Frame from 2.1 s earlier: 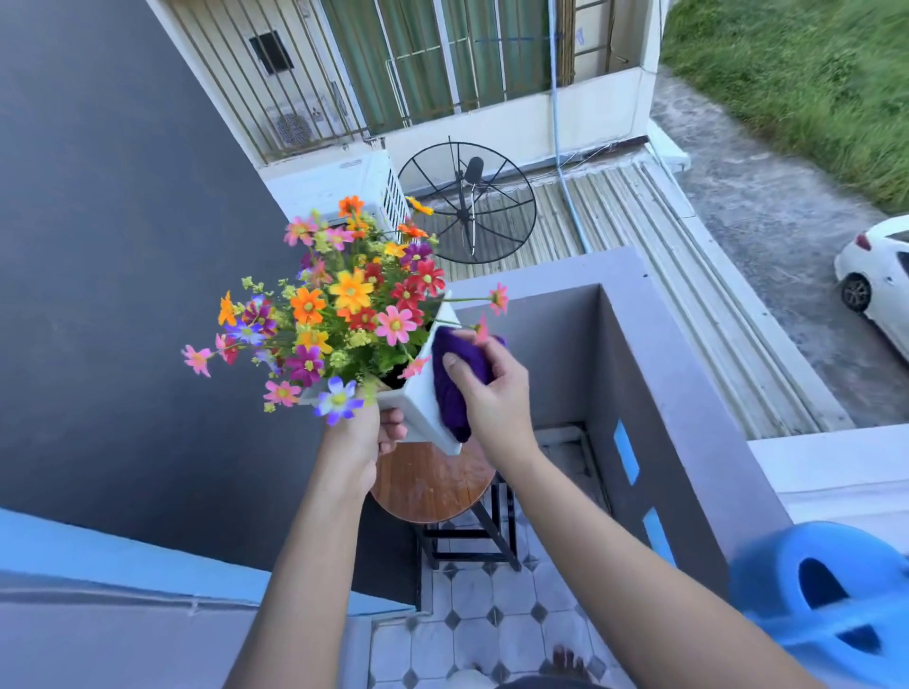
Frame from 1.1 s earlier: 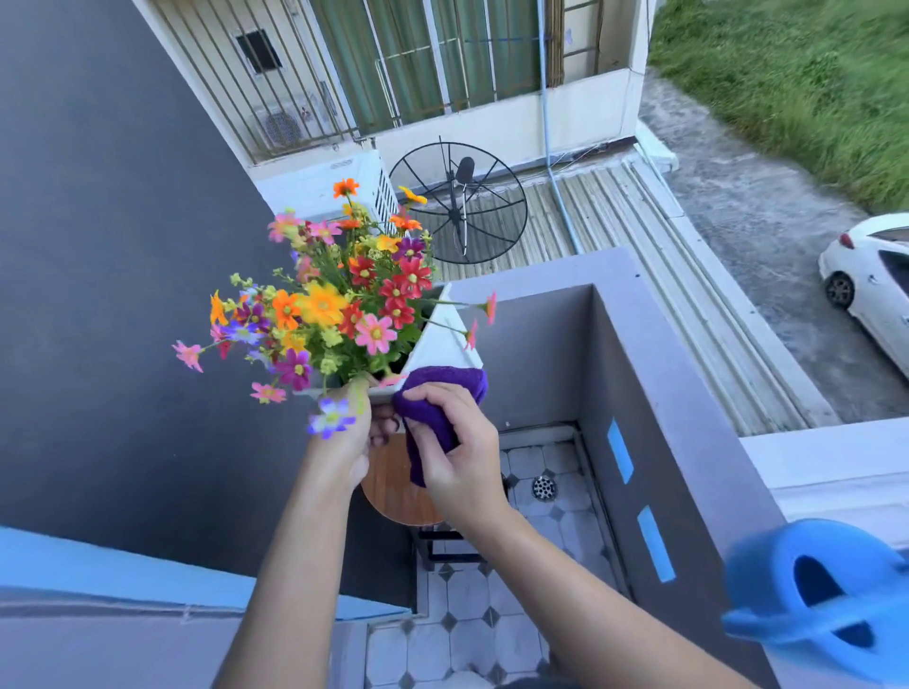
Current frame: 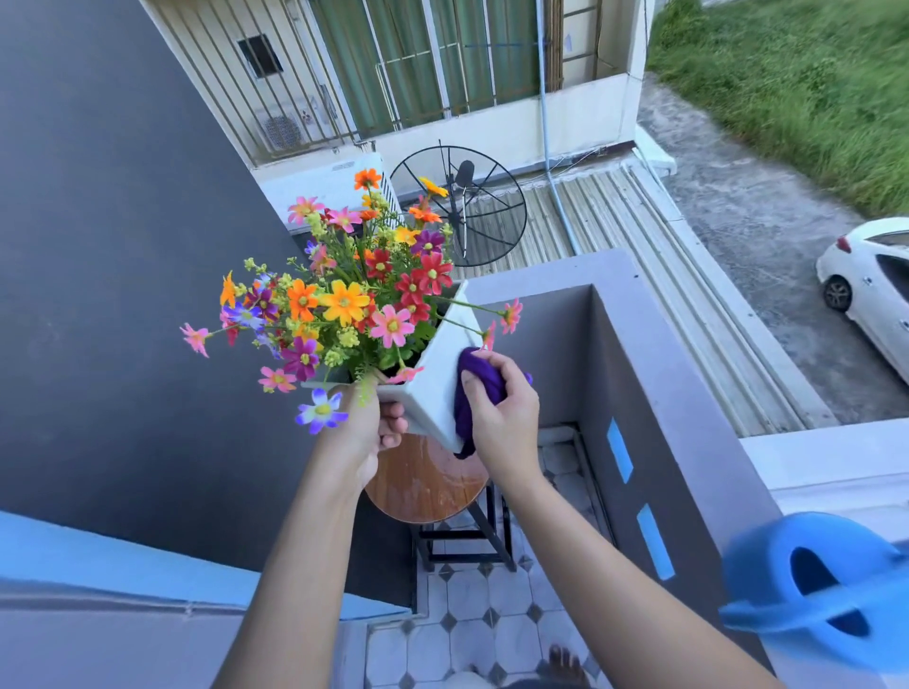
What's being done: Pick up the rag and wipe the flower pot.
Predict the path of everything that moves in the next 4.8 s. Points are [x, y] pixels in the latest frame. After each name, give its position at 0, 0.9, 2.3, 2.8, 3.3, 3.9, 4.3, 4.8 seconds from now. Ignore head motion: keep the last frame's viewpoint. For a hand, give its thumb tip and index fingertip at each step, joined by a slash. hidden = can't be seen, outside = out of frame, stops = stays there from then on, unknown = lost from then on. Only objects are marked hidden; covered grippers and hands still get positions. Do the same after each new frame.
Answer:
white flower pot with colorful flowers: [392, 351] [424, 362] [406, 359] [392, 338] [399, 339] [395, 347] [377, 346] [364, 312]
purple rag: [479, 391] [539, 370] [480, 422] [469, 398] [477, 404] [498, 337] [477, 377] [439, 387]
left hand: [376, 381]/[399, 389] [389, 390]/[391, 411] [413, 391]/[425, 413] [391, 384]/[415, 395] [389, 383]/[415, 398] [397, 398]/[422, 405] [376, 395]/[401, 399] [363, 356]/[379, 359]
right hand: [471, 379]/[470, 360] [489, 307]/[484, 321] [456, 372]/[477, 371] [459, 424]/[452, 386] [468, 417]/[461, 386] [496, 315]/[495, 288] [472, 376]/[467, 352] [437, 392]/[427, 369]

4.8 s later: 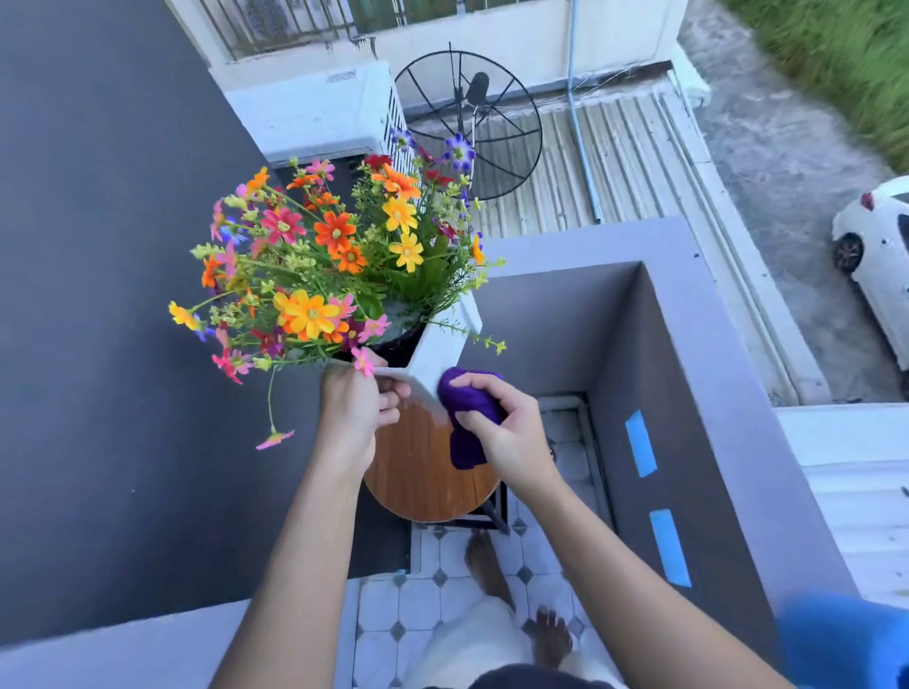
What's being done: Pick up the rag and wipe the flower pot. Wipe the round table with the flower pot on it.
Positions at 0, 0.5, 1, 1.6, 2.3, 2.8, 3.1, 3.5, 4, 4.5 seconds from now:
white flower pot with colorful flowers: [376, 313] [354, 271] [351, 253] [348, 269] [357, 268] [349, 284] [356, 292] [355, 292] [366, 300] [375, 304]
purple rag: [469, 412] [446, 398] [398, 380] [417, 383] [461, 384] [377, 418] [435, 418] [489, 417] [386, 438] [500, 462]
left hand: [373, 368]/[395, 379] [356, 319]/[372, 320] [355, 296]/[363, 297] [345, 314]/[350, 314] [351, 315]/[355, 317] [350, 326]/[351, 328] [355, 333]/[357, 336] [354, 333]/[356, 335] [357, 341]/[364, 342] [369, 346]/[374, 349]
right hand: [465, 416]/[454, 390] [446, 386]/[441, 369] [396, 381]/[399, 359] [415, 415]/[399, 387] [437, 412]/[446, 375] [362, 461]/[354, 428] [431, 456]/[426, 418] [470, 446]/[474, 411] [371, 473]/[360, 447] [481, 499]/[481, 459]

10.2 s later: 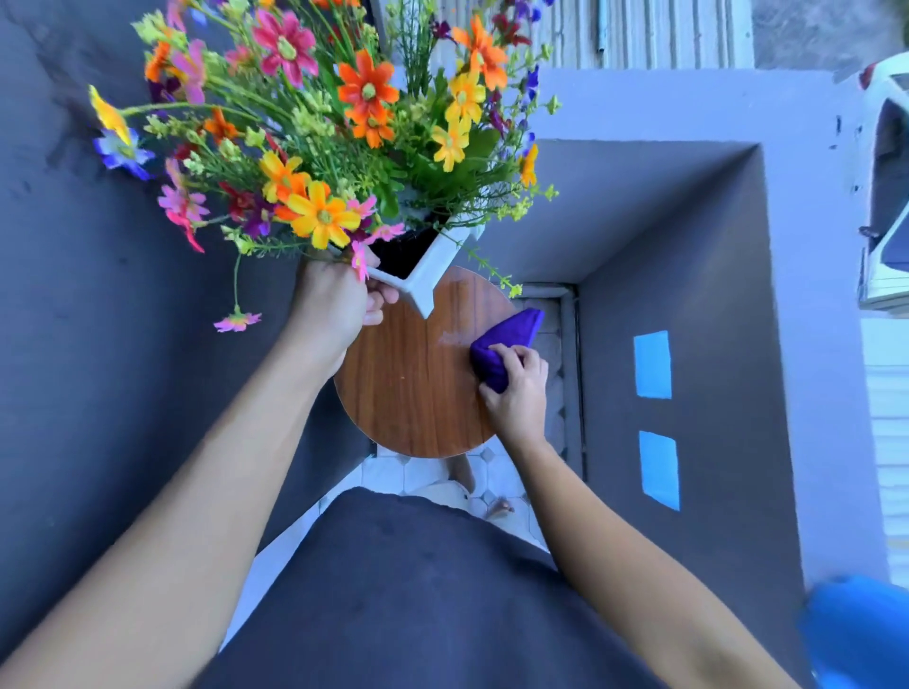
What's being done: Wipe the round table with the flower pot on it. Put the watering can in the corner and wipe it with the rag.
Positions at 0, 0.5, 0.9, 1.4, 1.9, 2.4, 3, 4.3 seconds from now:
white flower pot with colorful flowers: [376, 192] [425, 300] [426, 368] [434, 378] [443, 384] stops
purple rag: [503, 348] [526, 436] [587, 530] [622, 584] [682, 631] outside outside [701, 570]
blue watering can: [859, 635] [859, 635] [859, 635] [859, 635] [859, 635] [859, 635] outside [588, 454]
left hand: [357, 266]/[368, 271] [415, 376]/[435, 375] [440, 429]/[451, 423] [453, 445]/[472, 445] [522, 486]/[525, 495] outside outside [615, 433]/[607, 463]
right hand: [487, 391]/[495, 355] [519, 456]/[526, 428] [587, 521]/[601, 503] [628, 574]/[629, 551] [707, 623]/[704, 590] outside outside [714, 554]/[711, 535]

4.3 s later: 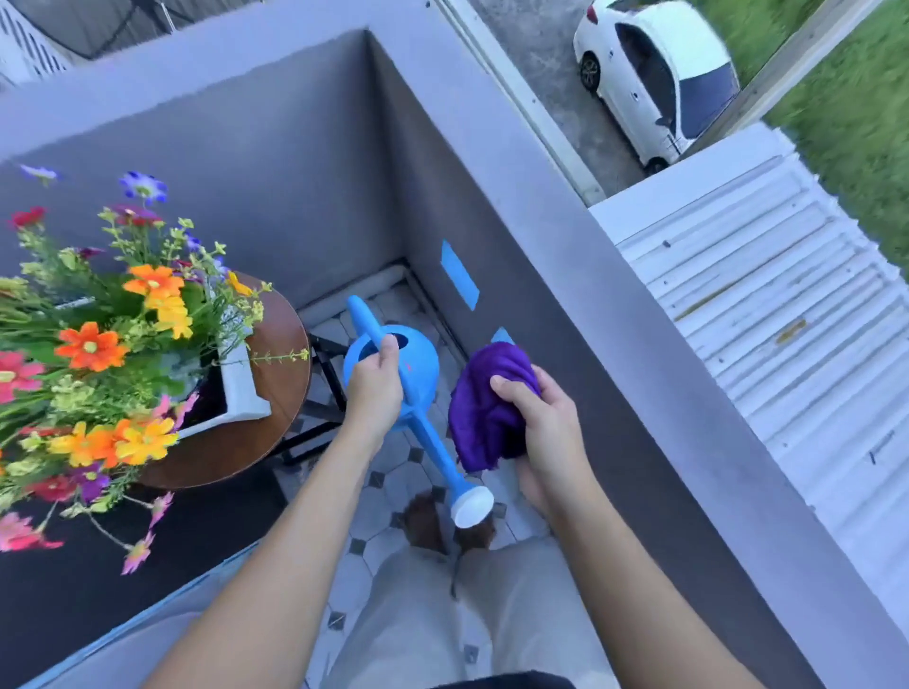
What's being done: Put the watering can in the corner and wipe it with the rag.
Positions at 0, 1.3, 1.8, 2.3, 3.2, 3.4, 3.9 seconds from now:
purple rag: [491, 405] [399, 303] [390, 299] [383, 296] [388, 312] stops
blue watering can: [396, 375] [400, 333] stops
left hand: [385, 335]/[405, 370] [397, 319]/[395, 313] [369, 285]/[396, 290] [372, 289]/[361, 290] [383, 307]/[377, 293] [380, 301]/[369, 286] [385, 308]/[373, 298]
right hand: [488, 381]/[488, 368] [393, 293]/[396, 291] [390, 291]/[387, 290] [405, 292]/[401, 281] [400, 309]/[399, 308] [400, 305]/[399, 303] [404, 311]/[398, 301]

